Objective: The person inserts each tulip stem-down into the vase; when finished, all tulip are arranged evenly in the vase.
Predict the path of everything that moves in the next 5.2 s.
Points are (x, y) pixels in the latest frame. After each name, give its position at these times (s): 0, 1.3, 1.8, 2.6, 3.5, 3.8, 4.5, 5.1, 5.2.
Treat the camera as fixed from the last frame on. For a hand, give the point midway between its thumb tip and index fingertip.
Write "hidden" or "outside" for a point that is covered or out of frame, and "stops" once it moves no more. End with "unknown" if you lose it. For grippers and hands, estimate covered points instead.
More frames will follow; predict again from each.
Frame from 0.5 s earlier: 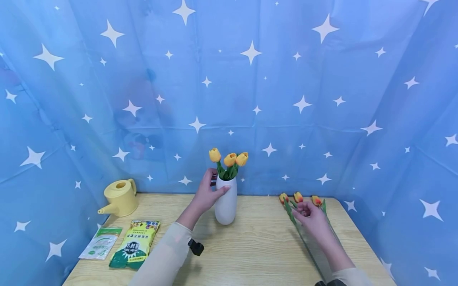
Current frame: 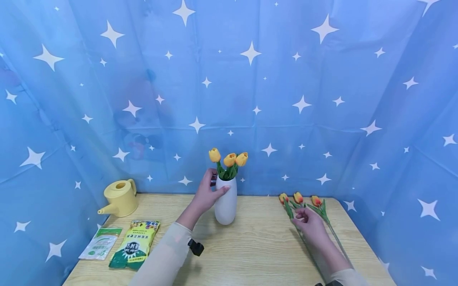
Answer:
yellow-orange tulip: (292, 216) (289, 220) (287, 216) (296, 206) (302, 198) (304, 193) (308, 178) (301, 169) (299, 166)
right hand: (300, 217) (299, 223) (293, 219) (292, 206) (298, 197) (301, 192) (305, 178) (298, 168) (295, 166)

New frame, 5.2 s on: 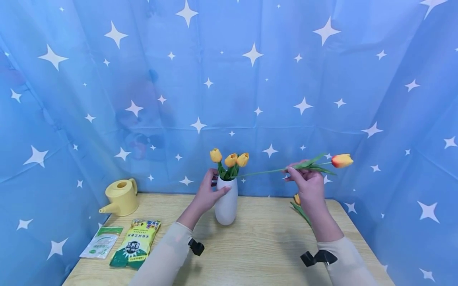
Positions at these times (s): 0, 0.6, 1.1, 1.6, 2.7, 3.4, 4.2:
yellow-orange tulip: (301, 167) (279, 158) (273, 153) (265, 150) (241, 165) (232, 168) (230, 171)
right hand: (296, 167) (274, 161) (269, 157) (263, 156) (241, 171) (239, 173) (236, 178)

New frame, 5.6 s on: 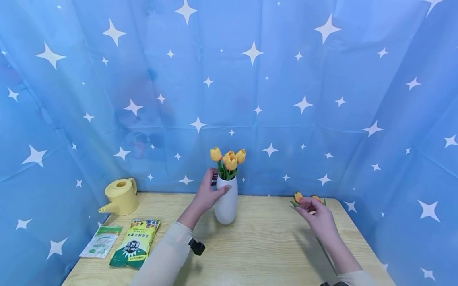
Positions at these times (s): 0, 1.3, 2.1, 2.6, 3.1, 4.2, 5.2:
yellow-orange tulip: (301, 205) (301, 205) (301, 223) (306, 219) (311, 212) (311, 185) (291, 154)
right hand: (304, 206) (316, 221) (311, 226) (311, 218) (312, 209) (311, 182) (290, 152)

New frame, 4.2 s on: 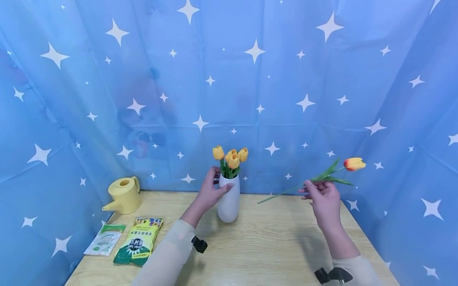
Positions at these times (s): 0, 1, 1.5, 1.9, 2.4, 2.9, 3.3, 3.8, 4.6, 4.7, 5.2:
yellow-orange tulip: (315, 181) (295, 151) (276, 146) (273, 148) (269, 147) (256, 150) (249, 161) (241, 165) (237, 167) stops
right hand: (313, 181) (292, 151) (274, 151) (270, 152) (267, 151) (257, 156) (249, 167) (249, 167) (242, 172) (241, 172) (251, 176)

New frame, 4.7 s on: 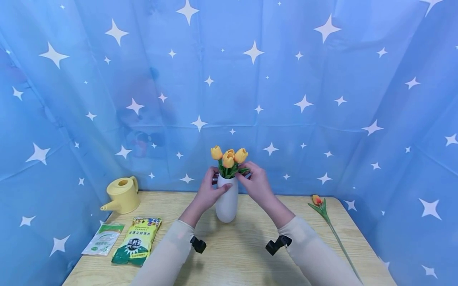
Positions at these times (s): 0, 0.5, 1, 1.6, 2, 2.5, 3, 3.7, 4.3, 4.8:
right hand: (240, 173) (249, 176) (279, 191) (318, 201) (335, 209) (340, 218) (337, 224) (335, 224) (332, 220) (329, 216)

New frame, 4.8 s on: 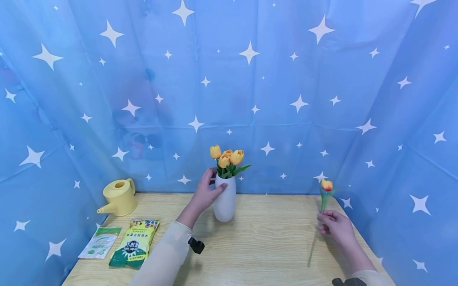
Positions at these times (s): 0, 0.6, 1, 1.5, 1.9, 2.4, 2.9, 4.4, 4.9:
yellow-orange tulip: (321, 212) (320, 200) (316, 189) (308, 168) (302, 156) (297, 150) (289, 144) (279, 137) (265, 140)
right hand: (326, 214) (320, 202) (313, 191) (303, 171) (298, 158) (292, 150) (284, 147) (274, 142) (260, 149)

